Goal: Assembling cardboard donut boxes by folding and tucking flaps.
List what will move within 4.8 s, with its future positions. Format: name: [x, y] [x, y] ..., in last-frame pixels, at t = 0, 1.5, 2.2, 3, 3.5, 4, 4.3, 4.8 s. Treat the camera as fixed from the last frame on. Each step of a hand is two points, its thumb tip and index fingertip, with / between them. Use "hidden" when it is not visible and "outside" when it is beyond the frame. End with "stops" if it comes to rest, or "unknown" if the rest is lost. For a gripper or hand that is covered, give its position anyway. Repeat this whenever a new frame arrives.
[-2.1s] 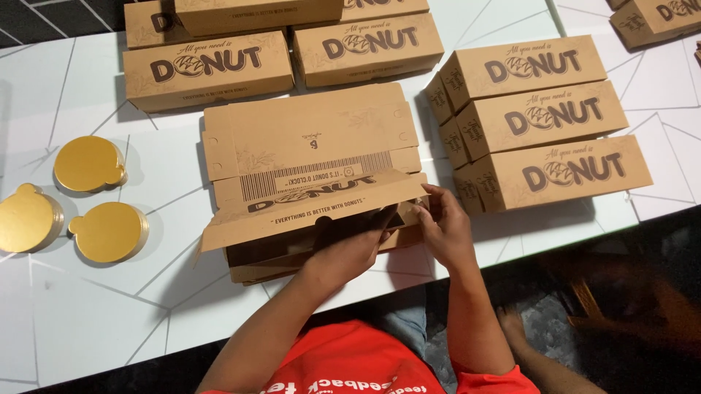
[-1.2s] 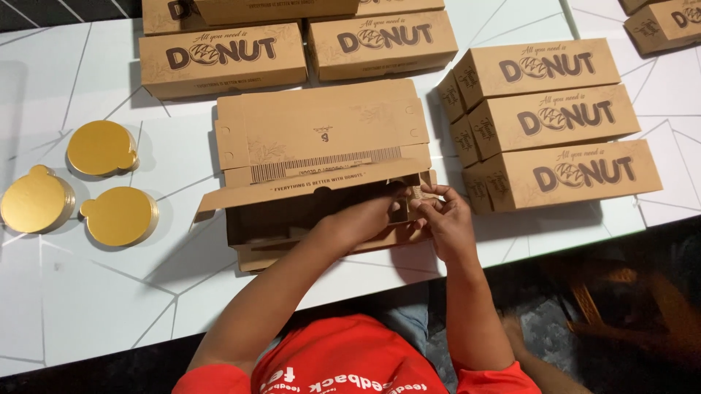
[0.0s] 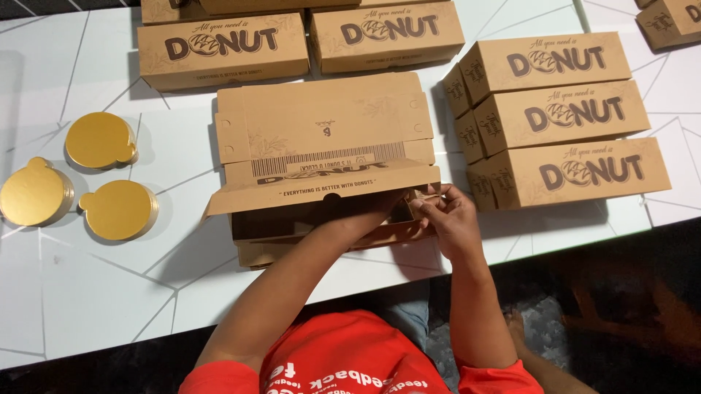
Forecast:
left hand: [360, 203]/[358, 199] [392, 197]/[385, 199] [408, 175]/[395, 156] [355, 186]/[350, 173] [343, 192]/[340, 180] [403, 186]/[394, 174] [404, 198]/[396, 187] [352, 230]/[355, 226]
right hand: [419, 202]/[427, 195] [427, 194]/[427, 178] [428, 194]/[427, 205] [418, 185]/[408, 190] [418, 183]/[412, 184] [426, 196]/[418, 194] [415, 189]/[411, 199] [414, 198]/[421, 206]

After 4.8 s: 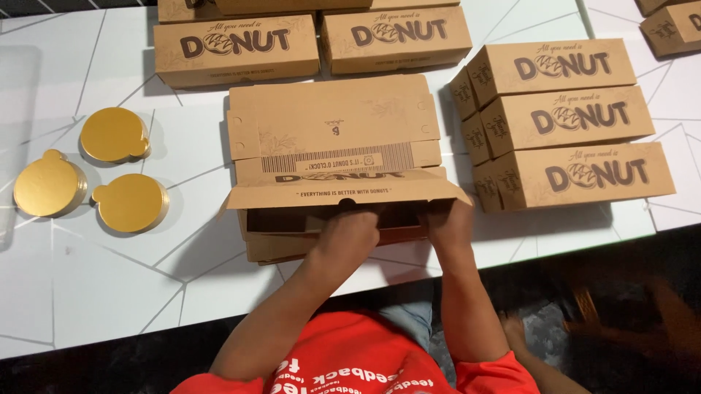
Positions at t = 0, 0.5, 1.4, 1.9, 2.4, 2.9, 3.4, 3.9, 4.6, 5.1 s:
left hand: [360, 226]/[362, 222] [264, 205]/[253, 208] [273, 205]/[260, 205] [282, 264]/[256, 203] [292, 237]/[266, 196] [286, 242]/[270, 202] [283, 243]/[276, 220] [290, 233]/[269, 213] [242, 269]/[229, 259] [299, 255]/[284, 190]
right hand: [421, 195]/[428, 203] [421, 199]/[431, 193] [422, 193]/[426, 184] [419, 229]/[413, 220] [400, 217]/[407, 205] [416, 219]/[420, 211] [418, 220]/[419, 215] [422, 221]/[422, 216] [429, 239]/[433, 223] [459, 231]/[448, 220]

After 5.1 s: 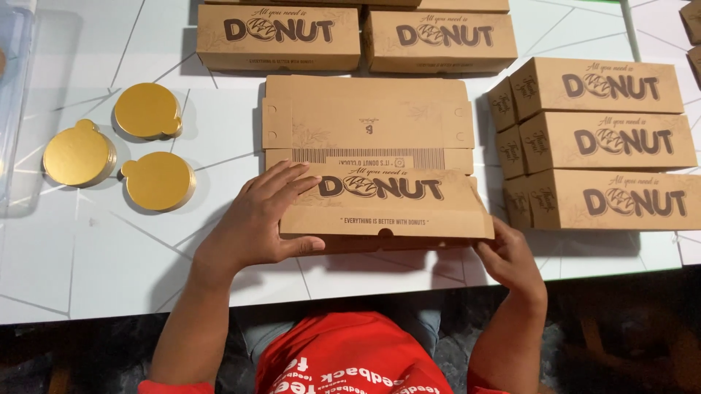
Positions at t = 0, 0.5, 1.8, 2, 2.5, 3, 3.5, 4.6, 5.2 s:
brown cardboard donut box: [381, 202] [377, 202] [376, 201] [378, 201] [377, 201] [376, 201] [377, 202] [378, 186] [376, 179]
left hand: [325, 250]/[316, 183] [339, 246]/[342, 182] [326, 227]/[340, 177] [322, 226]/[338, 177] [325, 230]/[337, 178] [329, 230]/[337, 178] [317, 236]/[342, 196] [320, 145]/[309, 128] [425, 154]/[443, 147]
right hand: [483, 243]/[473, 230] [407, 240]/[410, 195] [427, 232]/[430, 185] [432, 231]/[433, 186] [429, 232]/[434, 190] [428, 230]/[429, 188] [442, 236]/[449, 189] [451, 207]/[455, 176] [441, 216]/[450, 193]

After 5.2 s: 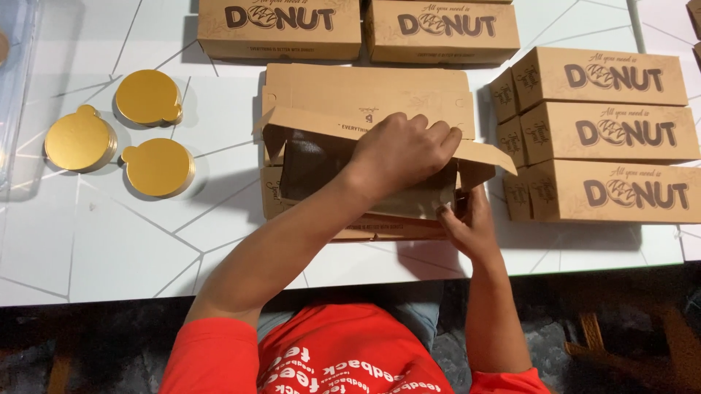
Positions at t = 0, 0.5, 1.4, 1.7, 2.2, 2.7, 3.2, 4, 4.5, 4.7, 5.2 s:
brown cardboard donut box: [375, 170] [353, 145] [347, 139] [339, 127] [338, 131] [337, 130] [335, 131] [333, 132] [333, 133] [330, 133] [326, 137]
left hand: [424, 144]/[441, 136] [410, 148]/[416, 152] [395, 208]/[381, 215] [394, 207]/[376, 207] [379, 206]/[376, 219] [389, 205]/[388, 211] [391, 206]/[388, 207] [394, 207]/[385, 214] stops
right hand: [440, 207]/[448, 185] [431, 195]/[445, 168] [421, 203]/[415, 179] [431, 201]/[410, 180] [411, 219]/[415, 207] [410, 215]/[411, 205] [408, 210]/[407, 203] [409, 211]/[409, 206] [410, 212]/[405, 204] [410, 211]/[405, 203] [403, 214]/[403, 207]

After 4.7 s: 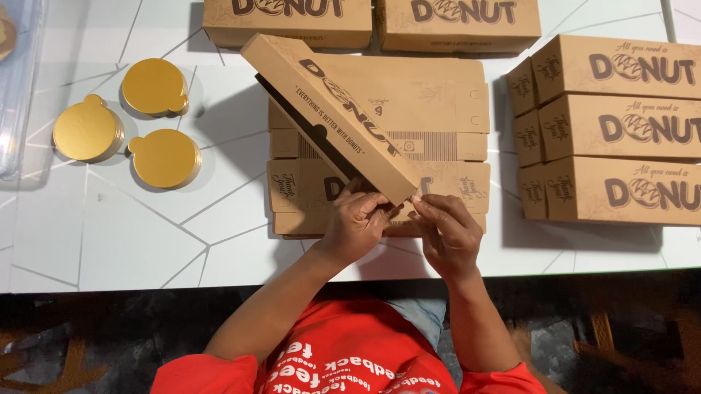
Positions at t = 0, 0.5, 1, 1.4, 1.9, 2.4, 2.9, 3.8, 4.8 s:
brown cardboard donut box: [336, 126] [332, 130] [331, 128] [346, 160] [368, 167] [361, 171] [373, 180] [379, 174] [402, 165]
left hand: [398, 205]/[393, 208] [398, 206]/[394, 211] [392, 183]/[388, 199] [369, 196]/[367, 196] [271, 161]/[278, 140] [303, 181]/[286, 160] [320, 184]/[303, 174] [322, 190]/[301, 149] [331, 215]/[317, 173]
right hand: [418, 208]/[413, 200] [411, 210]/[411, 203] [405, 200]/[414, 196] [459, 183]/[476, 142] [483, 167]/[486, 135] [437, 190]/[447, 150] [334, 193]/[332, 153] [342, 186]/[324, 152] [364, 214]/[383, 219]

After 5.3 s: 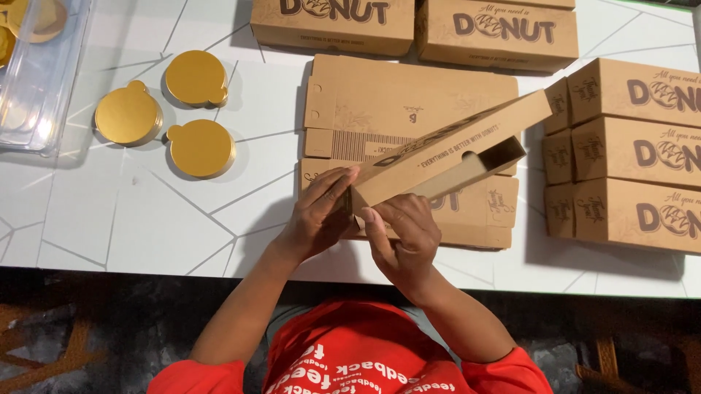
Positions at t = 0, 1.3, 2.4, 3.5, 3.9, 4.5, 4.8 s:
left hand: [360, 205]/[357, 171] [332, 193]/[359, 173] [348, 200]/[355, 195] [355, 203]/[358, 200] stops
right hand: [367, 209]/[366, 212] [372, 214]/[371, 218] [369, 215]/[367, 215] [377, 211]/[366, 215] [380, 211]/[369, 217] [383, 214]/[371, 223] [381, 211]/[382, 221]

